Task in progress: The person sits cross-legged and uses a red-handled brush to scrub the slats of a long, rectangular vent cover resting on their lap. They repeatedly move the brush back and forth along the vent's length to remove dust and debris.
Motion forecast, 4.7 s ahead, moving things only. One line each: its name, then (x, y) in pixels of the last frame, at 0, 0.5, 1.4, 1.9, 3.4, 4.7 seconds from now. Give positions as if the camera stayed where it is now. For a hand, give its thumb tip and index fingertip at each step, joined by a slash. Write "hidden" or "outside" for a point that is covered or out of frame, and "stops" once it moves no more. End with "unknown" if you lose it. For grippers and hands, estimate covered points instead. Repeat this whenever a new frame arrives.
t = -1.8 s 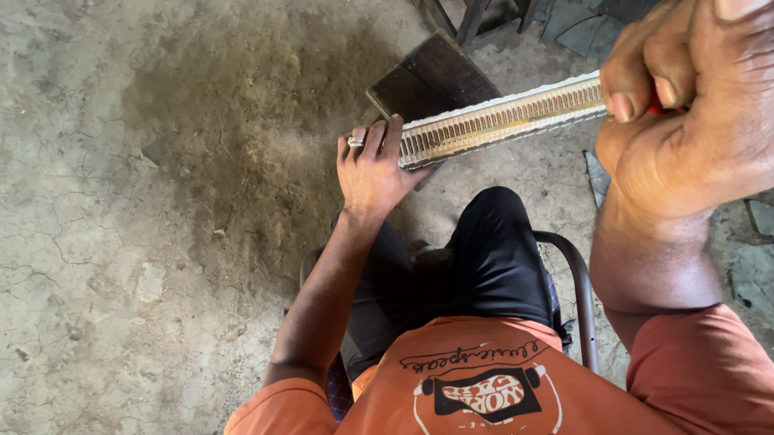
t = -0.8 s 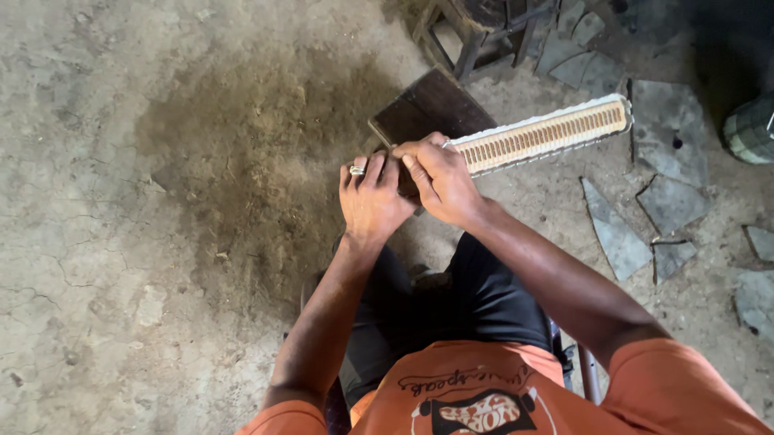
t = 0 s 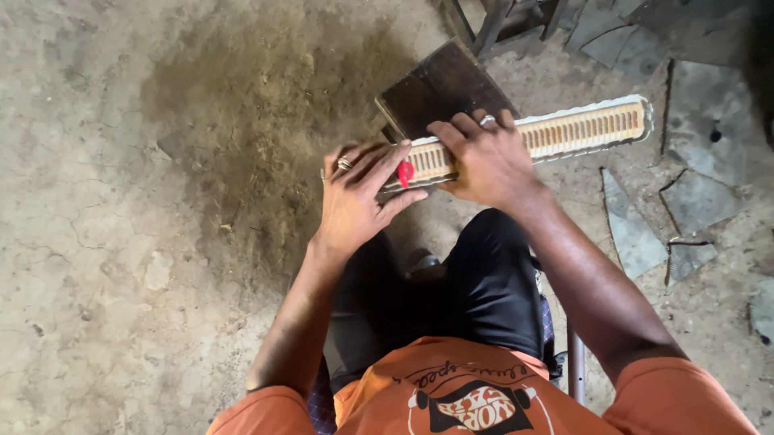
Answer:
long slatted cream vent cover: (490, 146) (490, 139) (500, 140) stops
red-handled brush: (405, 173) (393, 162) (422, 170) (414, 164) (419, 159) (428, 151)
left hand: (422, 196)/(402, 144) (423, 196)/(399, 141) (442, 189)/(421, 148) (447, 188)/(415, 138) (435, 170)/(420, 135) (444, 158)/(430, 129)
right hand: (441, 186)/(439, 125) (441, 175)/(440, 121) (451, 178)/(450, 126) (456, 178)/(454, 124) (458, 179)/(454, 120) (456, 175)/(454, 117)

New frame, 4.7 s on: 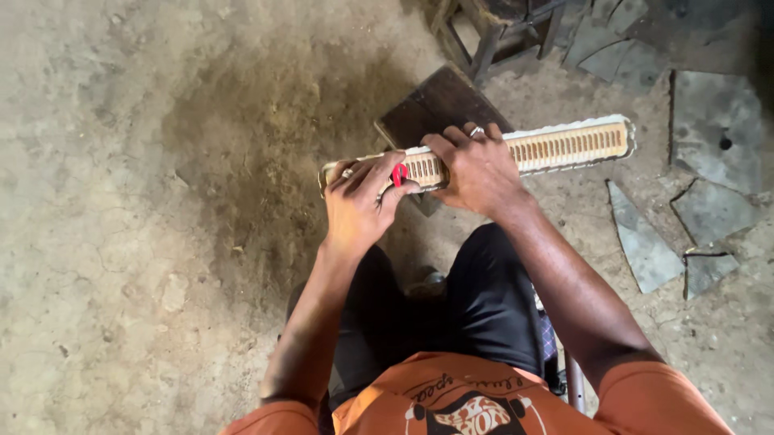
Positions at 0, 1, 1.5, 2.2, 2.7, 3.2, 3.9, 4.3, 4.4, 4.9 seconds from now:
red-handled brush: (399, 175) (393, 179) (407, 175) (413, 182) (387, 169) (399, 174) (397, 172) (395, 173) (398, 176) (427, 159)
left hand: (415, 181)/(399, 155) (411, 188)/(397, 161) (420, 183)/(403, 153) (430, 197)/(411, 162) (410, 180)/(386, 147) (415, 181)/(402, 155) (414, 185)/(399, 156) (412, 200)/(388, 145) (411, 202)/(387, 149) (411, 207)/(386, 154)
right hand: (436, 195)/(430, 142) (438, 197)/(429, 141) (439, 194)/(434, 141) (434, 194)/(433, 140) (438, 192)/(432, 138) (441, 196)/(433, 139) (436, 193)/(430, 140) (429, 194)/(420, 132) (419, 198)/(408, 137) (409, 184)/(420, 143)

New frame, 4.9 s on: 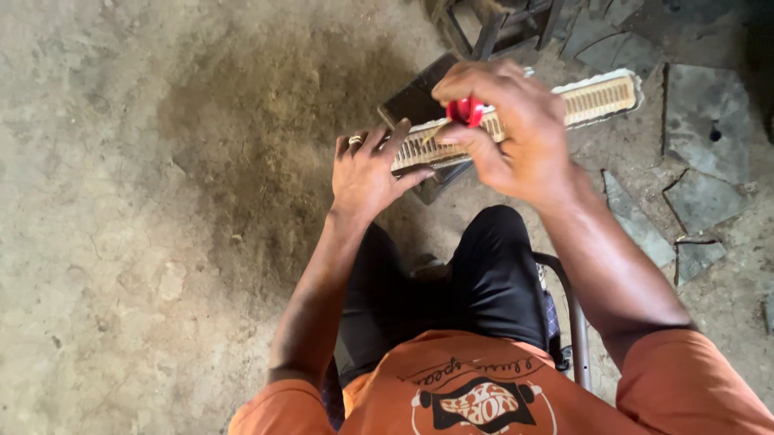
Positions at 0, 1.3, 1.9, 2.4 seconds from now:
long slatted cream vent cover: (491, 126) (479, 147) (475, 118) (482, 134)
red-handled brush: (463, 112) (408, 158) (454, 127) (417, 161)
left hand: (428, 179)/(405, 124) (402, 169)/(378, 129) (416, 171)/(373, 133) (418, 176)/(381, 136)
right hand: (442, 139)/(458, 95) (400, 175)/(394, 147) (431, 153)/(436, 116) (408, 165)/(400, 137)

